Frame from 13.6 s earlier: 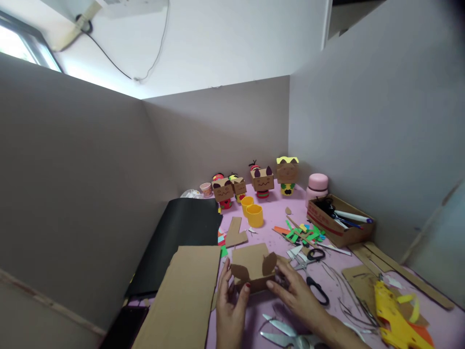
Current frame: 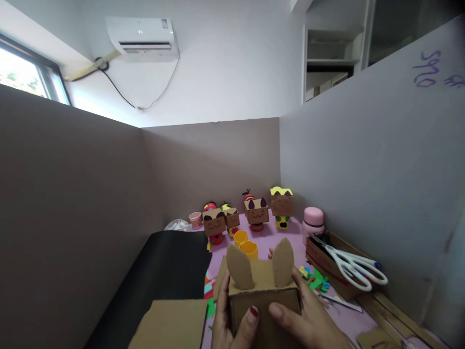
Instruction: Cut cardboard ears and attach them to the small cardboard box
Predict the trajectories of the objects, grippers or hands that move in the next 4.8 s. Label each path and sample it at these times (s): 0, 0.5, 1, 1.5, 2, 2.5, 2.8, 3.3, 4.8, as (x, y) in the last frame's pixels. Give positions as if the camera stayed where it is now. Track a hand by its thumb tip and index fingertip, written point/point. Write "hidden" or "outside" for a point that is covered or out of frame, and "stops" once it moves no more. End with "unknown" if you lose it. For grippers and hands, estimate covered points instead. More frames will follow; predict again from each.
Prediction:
right hand: (271, 305)/(267, 259) (279, 311)/(267, 253) (290, 299)/(274, 254) (292, 278)/(275, 257) (294, 274)/(278, 251) (284, 291)/(274, 254) (282, 287)/(277, 254) (283, 283)/(275, 256) (279, 289)/(277, 252)

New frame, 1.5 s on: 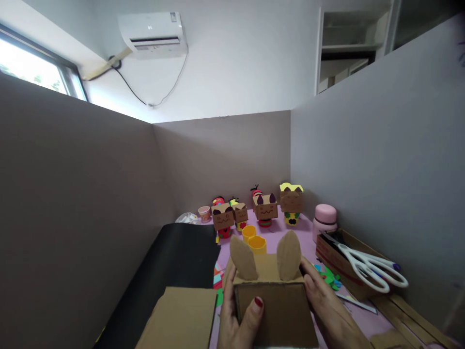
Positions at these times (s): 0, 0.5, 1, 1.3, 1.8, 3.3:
small cardboard box with ears: (270, 301) (267, 297) (263, 298) (266, 299) (268, 298) (267, 290)
left hand: (250, 292)/(235, 264) (247, 286)/(230, 264) (243, 283)/(231, 266) (247, 284)/(231, 265) (248, 285)/(225, 267) (270, 304)/(231, 265)
right hand: (303, 274)/(285, 252) (305, 270)/(287, 247) (295, 286)/(284, 249) (292, 282)/(286, 250) (294, 279)/(285, 252) (289, 284)/(286, 248)

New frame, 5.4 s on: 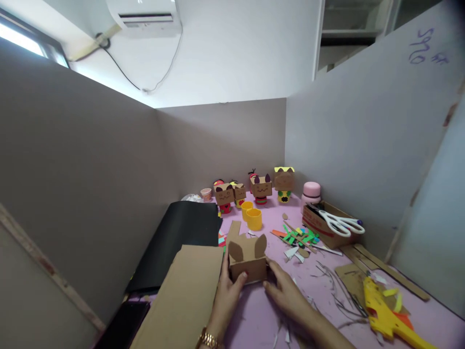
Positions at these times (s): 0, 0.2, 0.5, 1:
left hand: (245, 269)/(231, 248) (245, 275)/(226, 250) (243, 280)/(223, 253) (247, 282)/(228, 255)
right hand: (266, 285)/(259, 258) (270, 291)/(261, 260) (276, 273)/(271, 251) (267, 291)/(263, 261)

